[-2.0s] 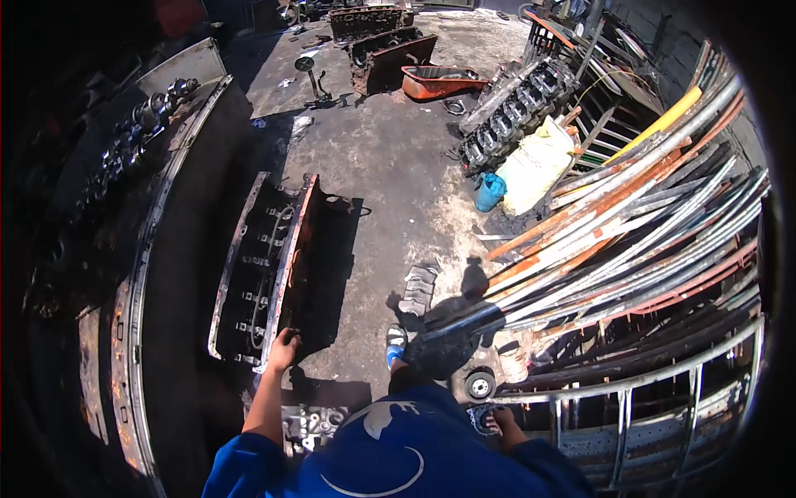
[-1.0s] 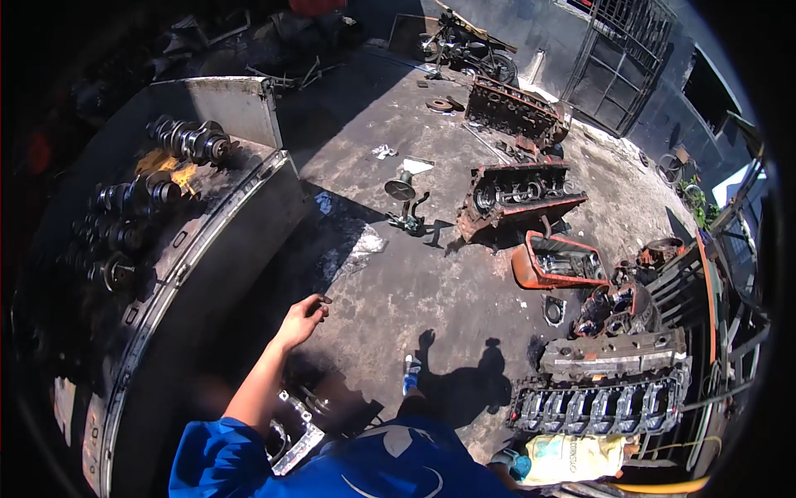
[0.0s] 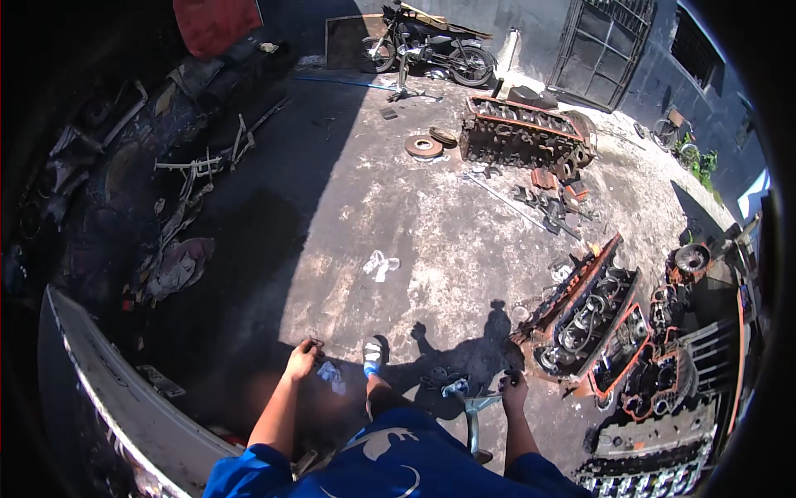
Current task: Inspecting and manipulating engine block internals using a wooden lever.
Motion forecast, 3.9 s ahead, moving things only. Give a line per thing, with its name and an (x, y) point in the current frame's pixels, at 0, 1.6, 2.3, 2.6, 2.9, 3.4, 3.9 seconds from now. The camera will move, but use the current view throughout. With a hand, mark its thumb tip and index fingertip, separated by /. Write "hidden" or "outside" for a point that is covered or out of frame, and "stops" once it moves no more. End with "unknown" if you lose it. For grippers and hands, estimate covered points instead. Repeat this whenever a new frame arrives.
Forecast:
tapered wooden stick: hidden hidden (511, 37) (528, 23) (555, 80) (668, 287) outside
left hand: (318, 349)/(322, 347) (509, 91)/(513, 86) (516, 20)/(518, 17) outside (590, 42)/(598, 41) (705, 195)/(712, 203) (551, 497)/outside
right hand: (508, 377)/(506, 373) (503, 139)/(501, 145) (433, 167)/(430, 171) (441, 181)/(441, 185) (410, 230)/(410, 235) (317, 274)/(318, 275) (348, 479)/(346, 479)

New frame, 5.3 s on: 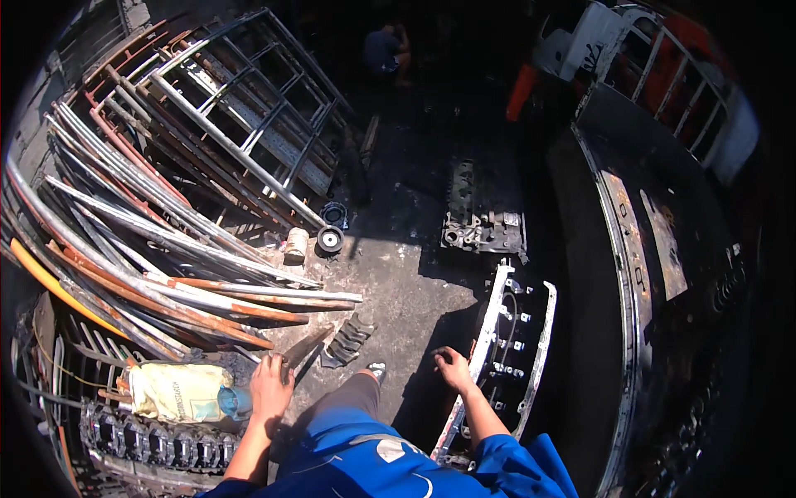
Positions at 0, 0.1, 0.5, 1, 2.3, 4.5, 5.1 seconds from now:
tapered wooden stick: (302, 347) (314, 307) (354, 221) (359, 153) (405, 65) (496, 30) (525, 39)
left hand: (289, 374)/(280, 361) (293, 341)/(286, 325) (333, 219)/(336, 213) (353, 151)/(352, 152) (396, 62)/(397, 63) (495, 28)/(495, 30) (521, 37)/(520, 38)
right hand: (437, 356)/(435, 354) (453, 328)/(452, 326) (514, 266)/(514, 270) (470, 186)/(472, 191) (462, 89)/(462, 93) (522, 65)/(521, 65) (545, 48)/(545, 50)

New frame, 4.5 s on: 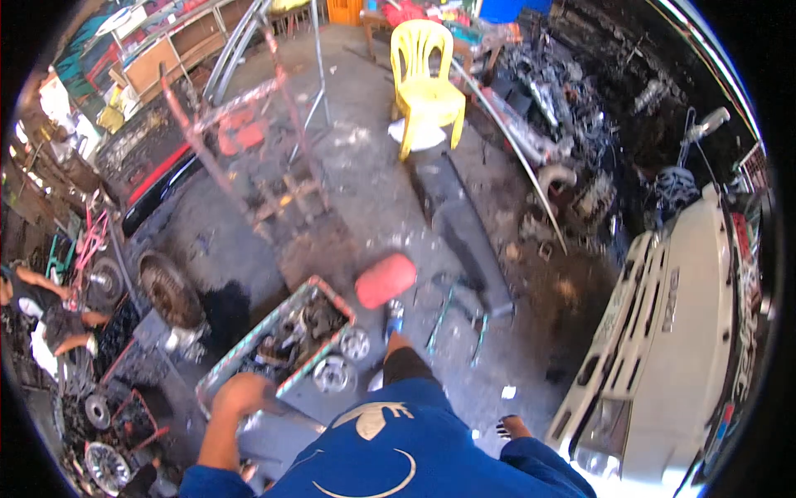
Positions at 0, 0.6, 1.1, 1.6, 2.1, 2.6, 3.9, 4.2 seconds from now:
tapered wooden stick: (289, 412) (344, 148) (335, 81) (285, 27) (230, 17) (185, 31) (96, 118) (90, 128)
rusty orange hand truck: (264, 168) (264, 168) (264, 168) (264, 168) (265, 167) (256, 157) (265, 143) (245, 132)
left hand: (271, 407)/(272, 395) (330, 167)/(325, 169) (339, 82)/(333, 87) (293, 2)/outside (275, 24)/(276, 22) (278, 31)/(274, 27) (310, 44)/(321, 50) (213, 118)/(220, 123)
right hand: (498, 422)/(495, 424) (454, 138)/(453, 140) (383, 85)/(375, 76) (286, 30)/(282, 29) (227, 18)/(222, 18) (179, 24)/(176, 24) (88, 109)/(87, 113) (82, 121)/(79, 125)

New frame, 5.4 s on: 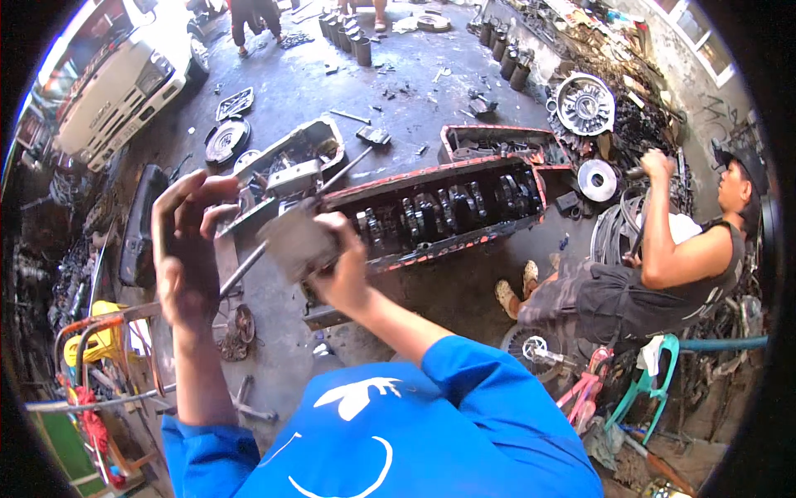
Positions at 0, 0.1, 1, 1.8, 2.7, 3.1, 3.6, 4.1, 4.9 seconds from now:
tapered wooden stick: (298, 244) (292, 247) (326, 252) (345, 245) (321, 279) (315, 314) (390, 262) (403, 254) (388, 281)
left hand: (167, 263)/(200, 171) (242, 282)/(254, 178) (318, 285)/(301, 257) (309, 296)/(299, 266) (276, 354)/(273, 318) (250, 408)/(245, 363) (377, 294)/(370, 285) (399, 289)/(389, 286) (326, 354)/(328, 321)
right hand: (298, 263)/(311, 221) (297, 263)/(306, 222) (309, 270)/(309, 245) (485, 301)/(486, 290) (498, 363)/(498, 352) (476, 323)/(474, 317) (447, 305)/(442, 298) (436, 307)/(430, 300) (426, 308)/(419, 278)

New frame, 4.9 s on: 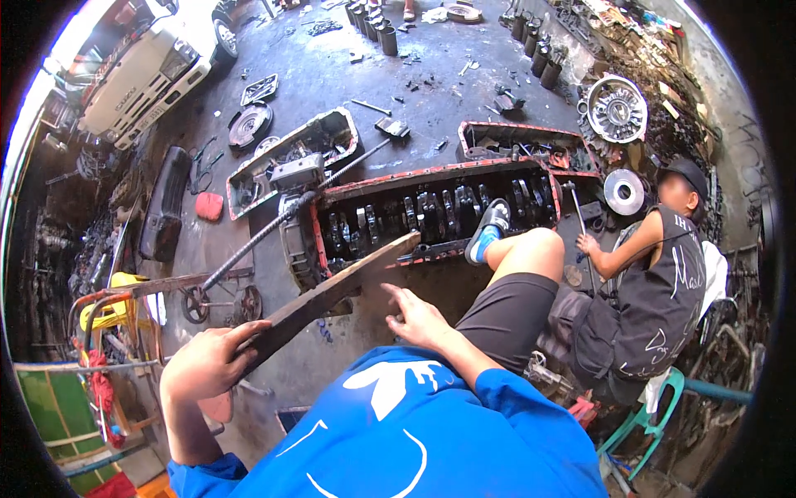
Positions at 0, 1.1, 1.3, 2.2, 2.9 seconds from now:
tapered wooden stick: (326, 296) (438, 262) (440, 263) (446, 256) (437, 258)
left hand: (256, 356)/(265, 326) (469, 322)/(472, 312) (476, 326)/(469, 320) (480, 285)/(480, 288) (476, 302)/(475, 298)
right hand: (390, 319)/(387, 288) (429, 292)/(417, 276) (433, 294)/(419, 279) (439, 294)/(439, 258) (435, 309)/(437, 284)

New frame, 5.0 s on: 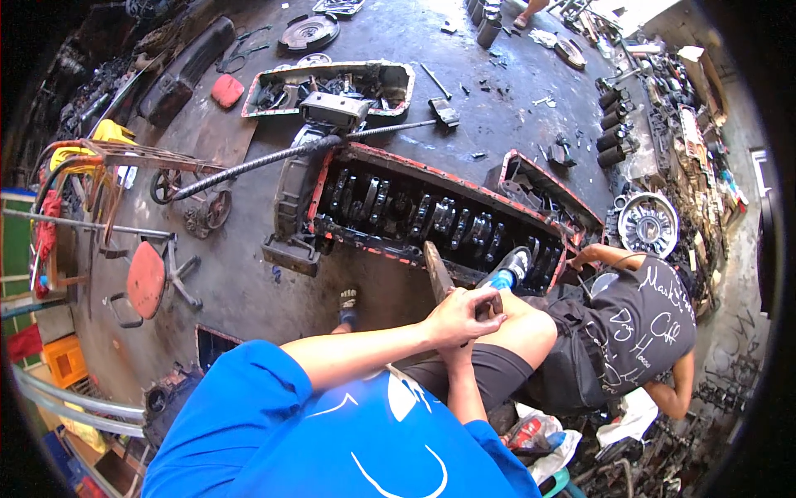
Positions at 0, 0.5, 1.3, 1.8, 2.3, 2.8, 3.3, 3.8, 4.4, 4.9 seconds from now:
tapered wooden stick: (442, 276) (440, 279) (444, 280) (444, 279) (442, 279) (448, 279) (444, 277) (452, 272) (495, 289) (469, 289)
left hand: (501, 320)/(495, 311) (505, 322)/(500, 307) (504, 323)/(496, 316) (502, 325)/(497, 314) (493, 323)/(489, 318) (500, 325)/(497, 310) (502, 323)/(495, 317) (504, 316)/(496, 311) (488, 324)/(482, 301) (460, 324)/(459, 314)
right hand: (441, 314)/(457, 298) (448, 318)/(460, 303) (450, 315)/(466, 300) (437, 318)/(455, 300) (427, 319)/(451, 300) (435, 313)/(461, 297) (436, 313)/(457, 292) (438, 317)/(460, 295) (538, 312)/(546, 297) (539, 175)/(540, 163)

